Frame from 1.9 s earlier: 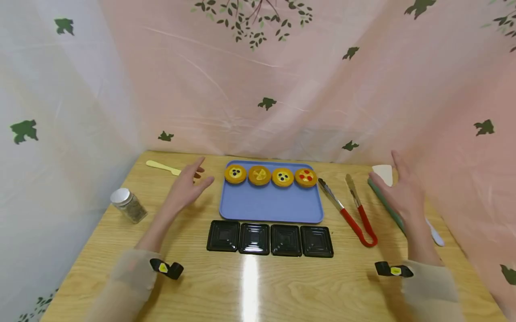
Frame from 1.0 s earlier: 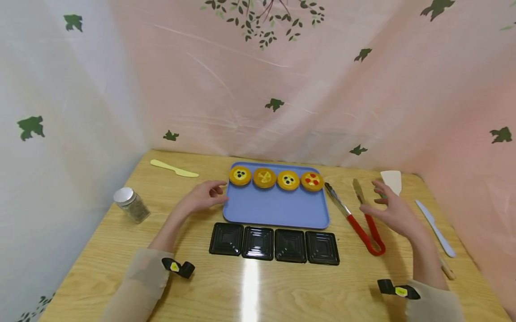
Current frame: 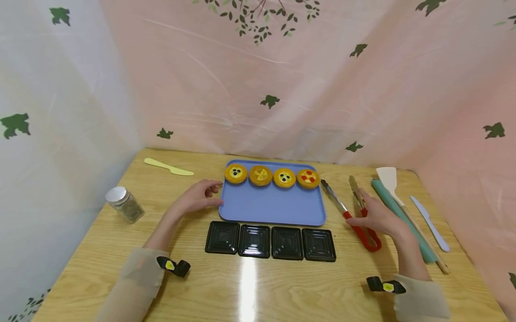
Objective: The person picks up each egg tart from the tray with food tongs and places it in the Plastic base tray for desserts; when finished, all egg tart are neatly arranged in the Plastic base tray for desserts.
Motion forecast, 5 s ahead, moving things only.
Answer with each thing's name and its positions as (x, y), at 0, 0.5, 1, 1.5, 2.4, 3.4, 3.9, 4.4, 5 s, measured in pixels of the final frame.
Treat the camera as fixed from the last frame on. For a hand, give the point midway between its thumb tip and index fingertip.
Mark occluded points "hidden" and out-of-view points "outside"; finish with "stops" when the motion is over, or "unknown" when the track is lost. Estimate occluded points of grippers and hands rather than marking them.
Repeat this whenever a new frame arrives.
metal tongs with red handles: (356, 213) (356, 213) (356, 213) (356, 213) (363, 208) (367, 193) (352, 180) (346, 178) (345, 175)
right hand: (353, 204) (354, 207) (355, 209) (354, 211) (363, 206) (364, 191) (352, 180) (346, 178) (343, 175)

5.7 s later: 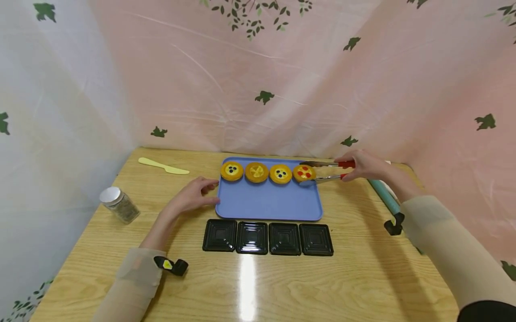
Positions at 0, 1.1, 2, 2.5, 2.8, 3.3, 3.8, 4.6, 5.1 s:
metal tongs with red handles: (339, 171) (340, 170) (358, 180) (364, 191) (367, 199) (365, 212) (362, 218) stops
egg tart with red strawberries: (304, 174) (305, 175) (317, 186) (321, 200) (322, 209) (321, 224) (319, 233) stops
right hand: (338, 171) (341, 171) (357, 181) (362, 193) (364, 201) (362, 214) (359, 221) stops

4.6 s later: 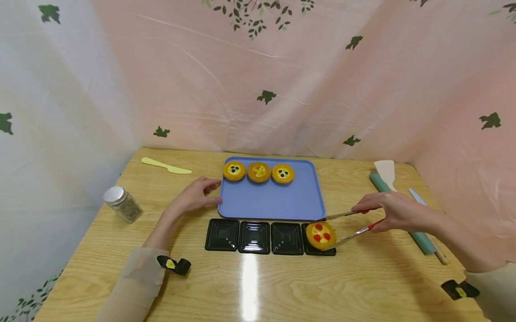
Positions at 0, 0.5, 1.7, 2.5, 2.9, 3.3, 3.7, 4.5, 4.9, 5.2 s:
metal tongs with red handles: (363, 220) (362, 221) (363, 222) (351, 184) (331, 166) (322, 164) (317, 165) stops
right hand: (361, 222) (360, 222) (362, 222) (349, 186) (330, 166) (321, 164) (316, 165) stops

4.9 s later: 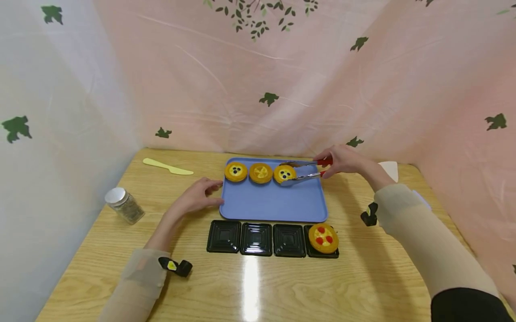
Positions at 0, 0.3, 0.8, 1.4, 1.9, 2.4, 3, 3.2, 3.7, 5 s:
metal tongs with red handles: (319, 168) (319, 168) (324, 167) (333, 185) (330, 207) (327, 214) (326, 215) (326, 215) (326, 215) (312, 174)
egg tart with blueberries: (285, 174) (285, 175) (288, 176) (293, 199) (291, 225) (290, 236) stops
right hand: (318, 169) (318, 169) (323, 169) (331, 189) (327, 209) (326, 217) (325, 218) (325, 218) (325, 218) (310, 176)

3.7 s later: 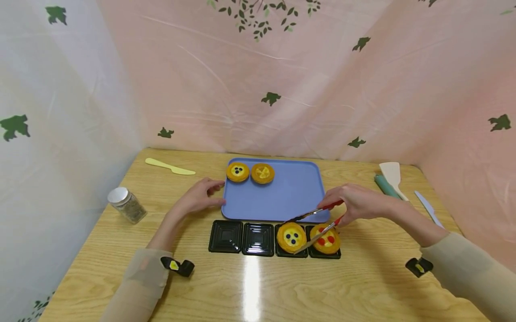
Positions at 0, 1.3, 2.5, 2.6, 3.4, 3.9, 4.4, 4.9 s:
metal tongs with red handles: (328, 216) (314, 174) (296, 168) (296, 168) (299, 166) (306, 167) (302, 179) (295, 194)
egg tart with yellow fruit: (263, 174) (263, 174) (263, 174) (263, 173) (265, 173) (269, 175) (264, 193) (258, 214)
right hand: (327, 219) (312, 176) (295, 169) (295, 169) (298, 167) (304, 168) (300, 183) (293, 198)

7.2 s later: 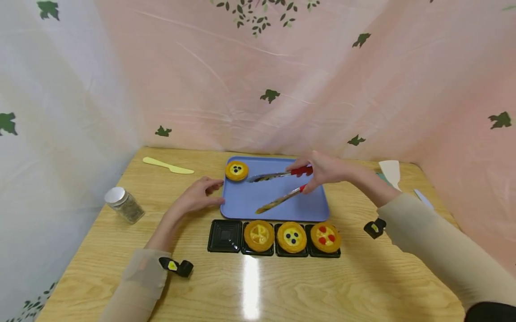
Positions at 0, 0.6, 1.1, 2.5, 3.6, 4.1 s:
metal tongs with red handles: (295, 181) (275, 163) (270, 165) (274, 170) (260, 210) (259, 210)
egg tart with blueberries: (236, 171) (236, 171) (236, 171) (237, 180) (225, 234) (224, 233)
right hand: (294, 183) (274, 165) (269, 166) (272, 172) (260, 213) (259, 212)

